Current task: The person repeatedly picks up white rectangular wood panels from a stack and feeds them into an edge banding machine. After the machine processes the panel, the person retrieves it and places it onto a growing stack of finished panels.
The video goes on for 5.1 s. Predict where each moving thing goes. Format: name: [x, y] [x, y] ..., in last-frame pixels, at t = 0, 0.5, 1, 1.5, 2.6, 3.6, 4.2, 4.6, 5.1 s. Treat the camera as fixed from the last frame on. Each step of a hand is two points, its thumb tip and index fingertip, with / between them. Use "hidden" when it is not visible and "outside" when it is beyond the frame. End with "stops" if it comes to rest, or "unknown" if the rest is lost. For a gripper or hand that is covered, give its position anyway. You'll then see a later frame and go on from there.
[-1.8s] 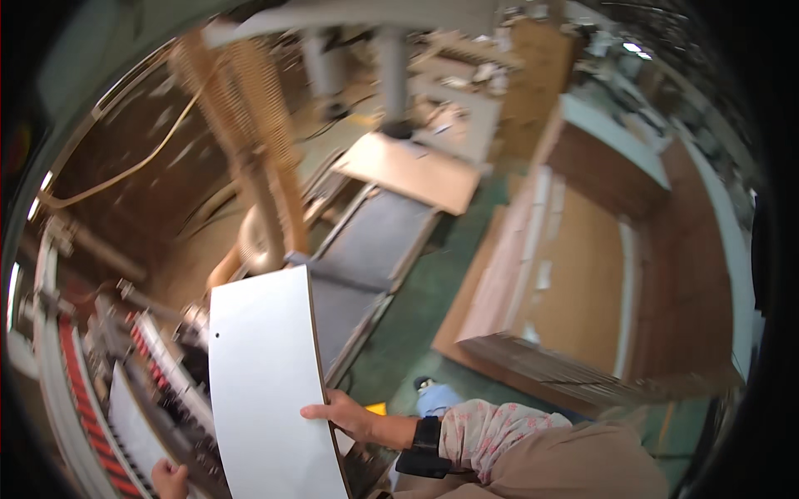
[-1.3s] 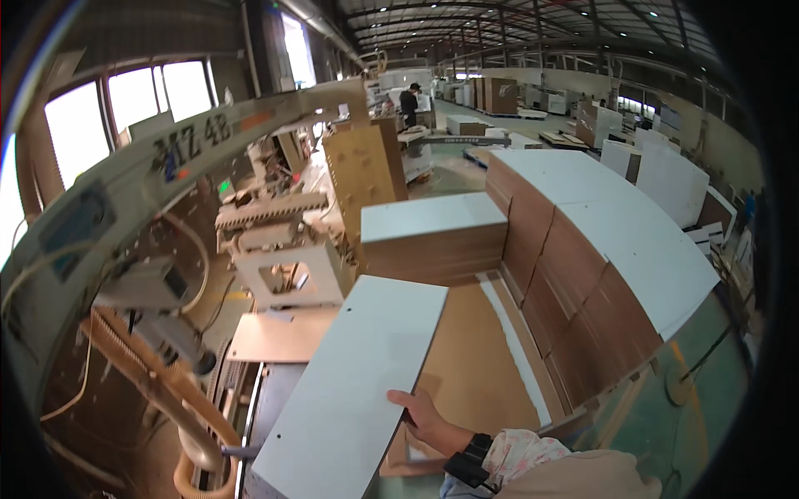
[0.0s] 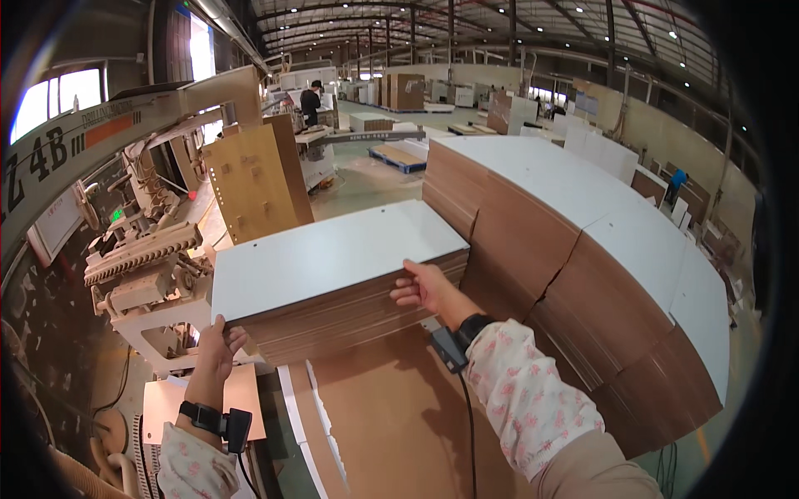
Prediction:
white rectangular wood panel: [340, 258] [349, 247] [321, 249] hidden hidden hidden hidden hidden hidden
left hand: [214, 316]/[224, 321] [228, 306]/[238, 312] [238, 419]/[264, 421] unknown
right hand: [404, 260]/[399, 273] [412, 252]/[411, 272] [358, 376]/[354, 393] unknown

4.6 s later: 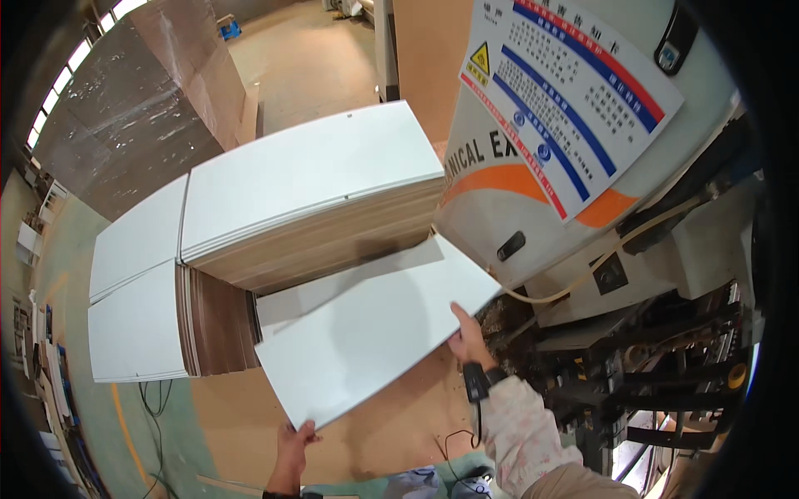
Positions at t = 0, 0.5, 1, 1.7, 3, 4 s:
white rectangular wood panel: [372, 332] [508, 465] hidden hidden hidden hidden
left hand: [309, 425]/[305, 420] outside/[334, 486] outside [689, 466]/[671, 450] unknown
right hand: [453, 308]/[451, 302] [551, 497]/[544, 486] unknown

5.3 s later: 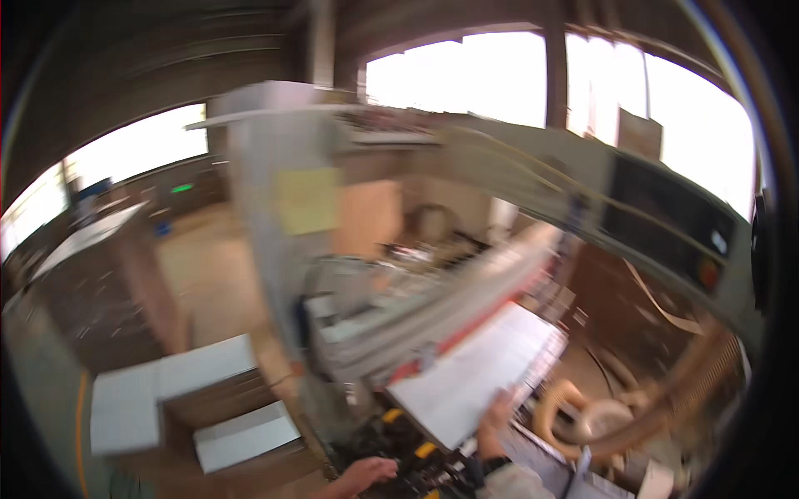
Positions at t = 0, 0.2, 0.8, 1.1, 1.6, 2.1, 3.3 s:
white rectangular wood panel: [478, 372] [490, 373] [490, 373] [499, 370] [491, 367] [497, 342] hidden
left hand: [383, 464]/[392, 464] [385, 494]/[388, 495] [472, 453]/[456, 434] [497, 411]/[480, 401] [494, 402]/[485, 389] [493, 366]/[496, 354] unknown
right hand: [498, 396]/[512, 387] [534, 397]/[536, 393] [562, 457]/[552, 457] [570, 481]/[562, 480] [533, 487]/[524, 485] [521, 400]/[504, 399] unknown

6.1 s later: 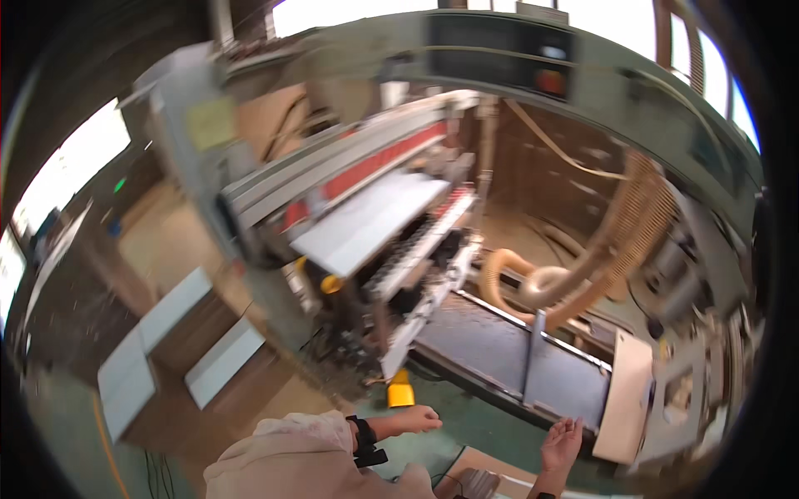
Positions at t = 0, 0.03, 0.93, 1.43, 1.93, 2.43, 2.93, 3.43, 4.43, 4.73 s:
white rectangular wood panel: [225, 362] [225, 362] [225, 362] [224, 361] [223, 360] [223, 357] [235, 359] [328, 293] [374, 214] [368, 214]
left hand: [436, 426]/[431, 426] [426, 428]/[423, 429] [220, 423]/[224, 424] [211, 407]/[209, 407] [203, 403]/[206, 406] [232, 403]/[230, 403] [212, 413]/[221, 416] [269, 345]/[277, 347] [318, 278]/[322, 283] [317, 265]/[322, 265]
right hand: [582, 420]/[572, 423] [568, 411]/[558, 414] [285, 346]/[296, 340] [271, 347]/[277, 341] [267, 346]/[274, 341] [257, 349]/[256, 350] [246, 405]/[243, 400] [354, 347]/[351, 331] [409, 211]/[428, 218] [423, 218]/[424, 216]

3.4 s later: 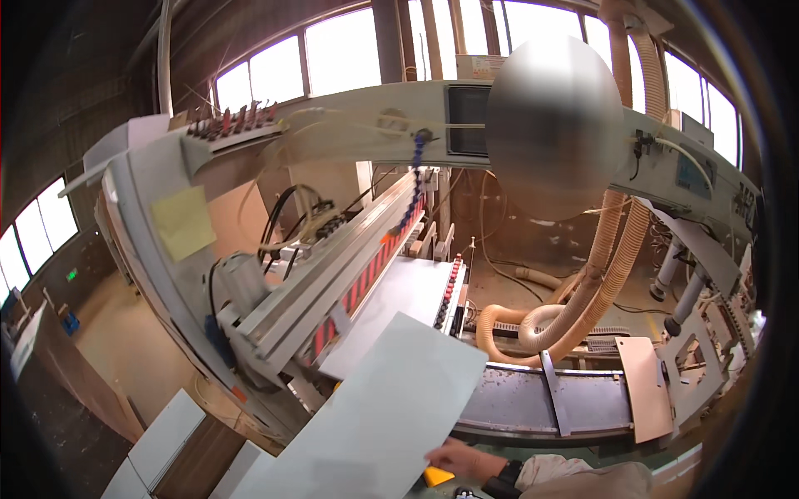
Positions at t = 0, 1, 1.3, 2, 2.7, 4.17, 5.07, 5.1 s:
white rectangular wood panel: [381, 418] [392, 317] [391, 320] [390, 328] [398, 327] [412, 306] [404, 301] [403, 300]
left hand: [322, 484]/[327, 481] [355, 402]/[359, 405] [354, 391]/[359, 389] [367, 391]/[364, 389] [327, 477]/[334, 476] [421, 342]/[402, 339] [413, 327]/[400, 321] [410, 324]/[399, 317]
right hand: [427, 461]/[417, 447] [421, 303]/[437, 304] [439, 307]/[435, 305] [439, 310]/[439, 303] [439, 313]/[444, 308] [536, 368]/[526, 373] [433, 346]/[419, 352] [433, 343]/[418, 349]

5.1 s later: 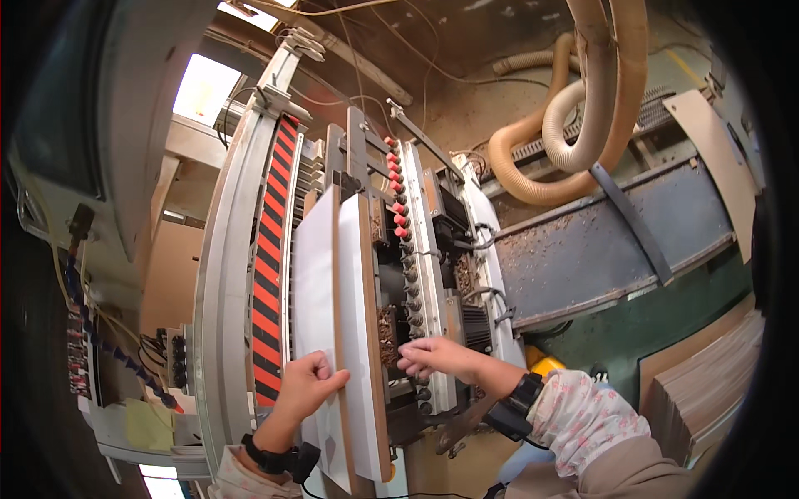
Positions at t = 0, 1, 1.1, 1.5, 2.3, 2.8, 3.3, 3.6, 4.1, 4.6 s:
white rectangular wood panel: [356, 334] [356, 334] [356, 334] [356, 334] [356, 334] [340, 337] [361, 335] [366, 337] [360, 346] [477, 335]
white rectangular wood panel: [321, 334] [293, 332] [295, 333] [288, 335] [288, 330] [301, 333] [327, 331] [326, 333] [318, 341] [324, 296]
left hand: [344, 374]/[320, 382] [304, 369]/[282, 376] [304, 370]/[282, 377] [298, 371]/[279, 377] [291, 370]/[272, 373] [295, 370]/[276, 374] [370, 371]/[348, 371] [368, 369]/[346, 364] [334, 374]/[315, 342] [347, 357]/[330, 324]
right hand: [404, 351]/[399, 354] [310, 344]/[325, 350] [307, 342]/[322, 350] [301, 336]/[322, 341] [296, 339]/[320, 341] [354, 321]/[377, 323] [371, 304]/[383, 318] [366, 306]/[380, 310] [386, 322]/[394, 317] [500, 351]/[496, 338]

